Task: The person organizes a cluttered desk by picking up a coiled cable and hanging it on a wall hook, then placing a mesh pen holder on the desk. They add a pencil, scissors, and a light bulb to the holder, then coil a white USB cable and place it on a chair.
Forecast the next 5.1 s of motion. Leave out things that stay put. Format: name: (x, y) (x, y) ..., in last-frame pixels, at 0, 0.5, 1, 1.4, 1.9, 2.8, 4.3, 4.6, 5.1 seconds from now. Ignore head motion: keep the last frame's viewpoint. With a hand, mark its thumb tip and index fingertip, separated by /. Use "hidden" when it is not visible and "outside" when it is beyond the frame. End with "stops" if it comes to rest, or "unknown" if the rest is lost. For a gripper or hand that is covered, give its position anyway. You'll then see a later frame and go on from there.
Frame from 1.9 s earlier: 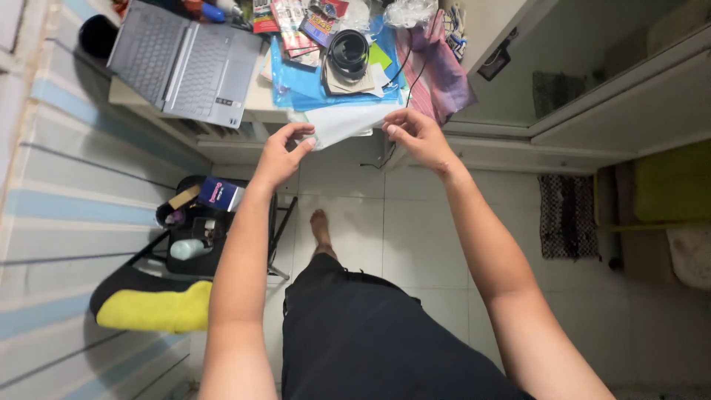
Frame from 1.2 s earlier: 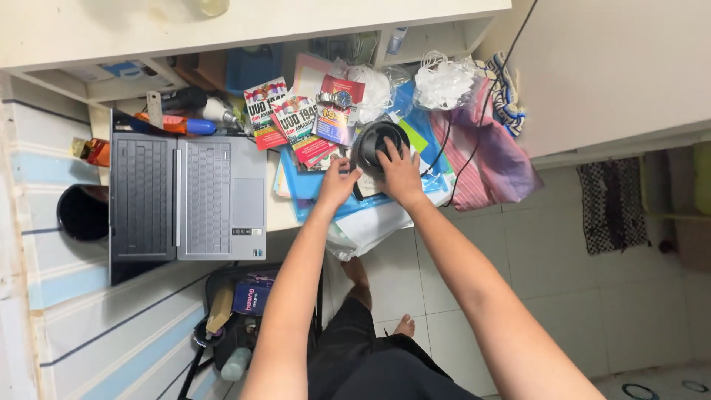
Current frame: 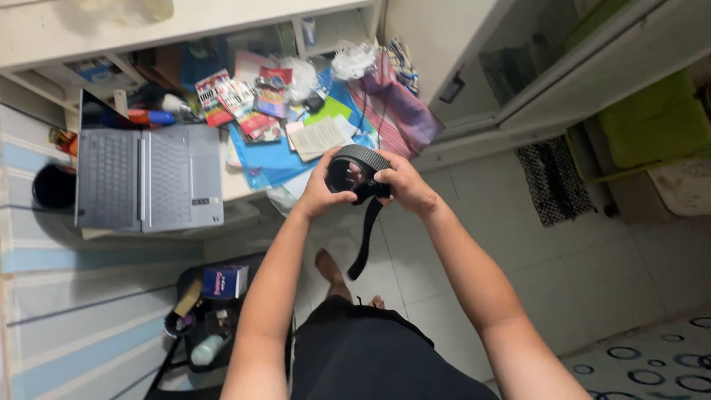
coiled black belt: (358, 172) (394, 211) (405, 206) (392, 201) (400, 214) (389, 228) (426, 270) (453, 242) (442, 274)
left hand: (351, 198)/(337, 145) (381, 203)/(378, 187) (404, 208)/(391, 188) (397, 191)/(379, 175) (386, 212)/(400, 195) (373, 198)/(386, 191) (428, 237)/(430, 215) (439, 276)/(433, 273) (397, 281)/(403, 256)
right hand: (374, 177)/(359, 158) (410, 232)/(428, 197) (393, 240)/(398, 215) (404, 246)/(389, 216) (387, 226)/(382, 208) (374, 263)/(378, 258) (407, 301)/(410, 300) (421, 245)/(415, 224) (431, 291)/(438, 294)

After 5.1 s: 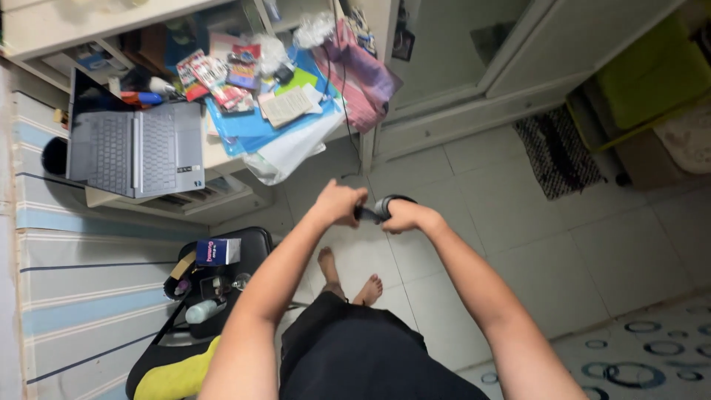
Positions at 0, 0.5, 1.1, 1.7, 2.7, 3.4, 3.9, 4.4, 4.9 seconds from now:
coiled black belt: (386, 209) (378, 191) (347, 139) (302, 144) (316, 101) (278, 82) (255, 28) (254, 5) outside
left hand: (355, 227)/(360, 204) (369, 193)/(382, 183) (330, 158)/(332, 157) (268, 126)/(275, 112) (296, 73)/(300, 87) (256, 69)/(264, 77) (239, 15)/(241, 18) (239, 2)/outside outside
right hand: (382, 230)/(389, 233) (376, 214)/(370, 216) (323, 170)/(323, 136) (294, 165)/(289, 153) (302, 104)/(311, 74) (288, 64)/(278, 48) (245, 25)/outside outside outside

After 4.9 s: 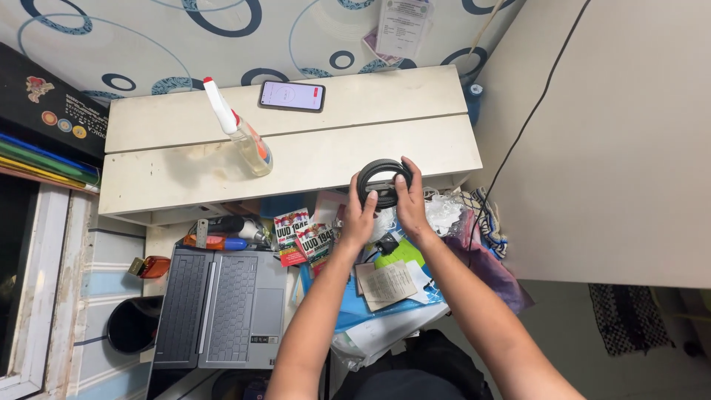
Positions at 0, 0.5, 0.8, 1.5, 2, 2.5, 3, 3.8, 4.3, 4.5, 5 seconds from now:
coiled black belt: (383, 183) (390, 155) (415, 89) outside outside outside outside outside hidden hidden hidden
left hand: (372, 188)/(359, 171) (370, 154)/(367, 138) (403, 104)/(380, 58) outside outside outside outside outside (386, 83)/(370, 68) (373, 124)/(361, 110) (306, 260)/(298, 253)
right hand: (402, 176)/(403, 157) (417, 146)/(409, 126) (453, 71)/(443, 47) outside outside outside outside outside (399, 73)/(392, 63) (385, 113)/(378, 104) (327, 243)/(321, 238)

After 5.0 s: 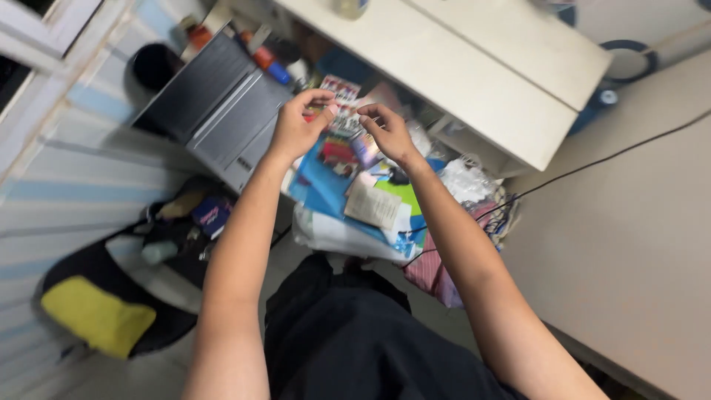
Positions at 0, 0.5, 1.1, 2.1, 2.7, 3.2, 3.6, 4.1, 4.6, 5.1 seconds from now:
open silver laptop: (220, 109) (220, 109) (220, 109) (241, 123) (240, 129) (200, 142) (209, 139) (227, 130) stops
square black mesh pen holder: hidden (186, 237) (186, 237) (186, 237) (186, 237) (186, 237) (186, 237) (186, 237) (186, 237) (202, 234)
small pale green bottle: (159, 251) (159, 251) (159, 251) (159, 251) (159, 251) (159, 251) (159, 251) (159, 251) (157, 244) (122, 283)
left hand: (336, 108)/(334, 98) (254, 165)/(255, 154) (135, 156)/(137, 148) (225, 176)/(196, 160) (230, 190)/(219, 179) (147, 190)/(145, 179) (106, 147)/(103, 134) (84, 196)/(82, 188) (160, 243)/(158, 235) (161, 222)/(161, 219)
right hand: (362, 118)/(360, 111) (311, 151)/(309, 145) (249, 173)/(254, 167) (307, 133)/(321, 110) (300, 143)/(305, 118) (221, 109)/(217, 95) (143, 71)/(139, 61) (82, 193)/(78, 187) (195, 233)/(197, 232) (208, 229)/(213, 228)

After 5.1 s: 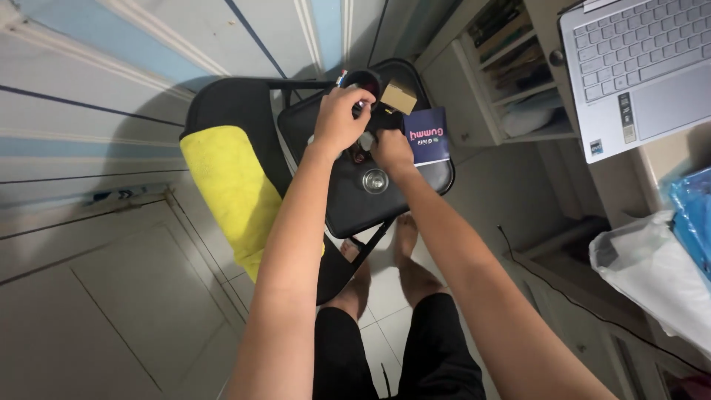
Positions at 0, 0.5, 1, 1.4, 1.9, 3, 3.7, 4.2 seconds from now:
square black mesh pen holder: (364, 146) (391, 138) (562, 226) outside outside outside outside outside
small pale green bottle: (306, 180) (265, 230) (219, 286) stops
left hand: (367, 105)/(373, 101) (351, 126)/(350, 111) (532, 277)/(545, 140) outside outside outside outside outside
right hand: (376, 143)/(378, 144) (414, 133)/(416, 138) (624, 197)/(621, 183) outside outside (710, 102)/(704, 95) outside/(700, 75) outside

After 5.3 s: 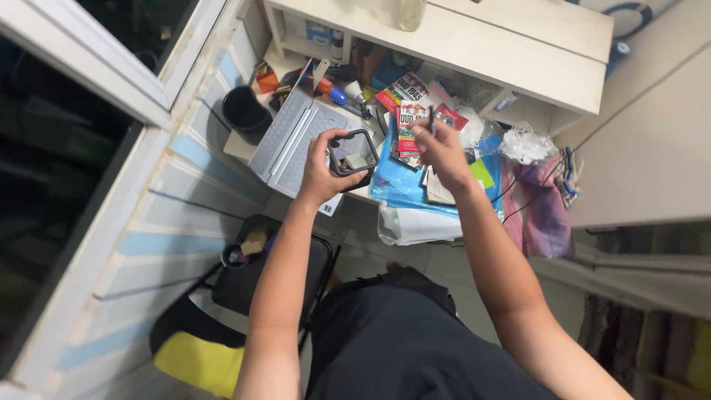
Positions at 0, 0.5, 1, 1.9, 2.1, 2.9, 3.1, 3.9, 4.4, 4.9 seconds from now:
square black mesh pen holder: (351, 157) (331, 232) (301, 289) (348, 255) (398, 204) (594, 79) (597, 65) (587, 66) stops
slim black pen: (431, 120) (351, 196) (309, 272) (379, 229) (436, 185) (628, 102) (630, 85) (567, 85) (492, 110) (473, 88)
left hand: (364, 177)/(343, 135) (353, 251)/(307, 225) (310, 301)/(292, 300) (364, 264)/(333, 248) (420, 220)/(383, 195) (589, 102)/(595, 51) (586, 85)/(596, 42) (539, 109)/(539, 102) (482, 109)/(479, 103) (461, 85)/(460, 81)
right hand: (414, 130)/(409, 125) (347, 217)/(340, 205) (309, 278)/(305, 271) (363, 243)/(359, 234) (417, 199)/(412, 189) (611, 92)/(615, 84) (610, 79)/(612, 75) (574, 78)/(566, 72) (531, 107)/(507, 104) (509, 97)/(484, 86)

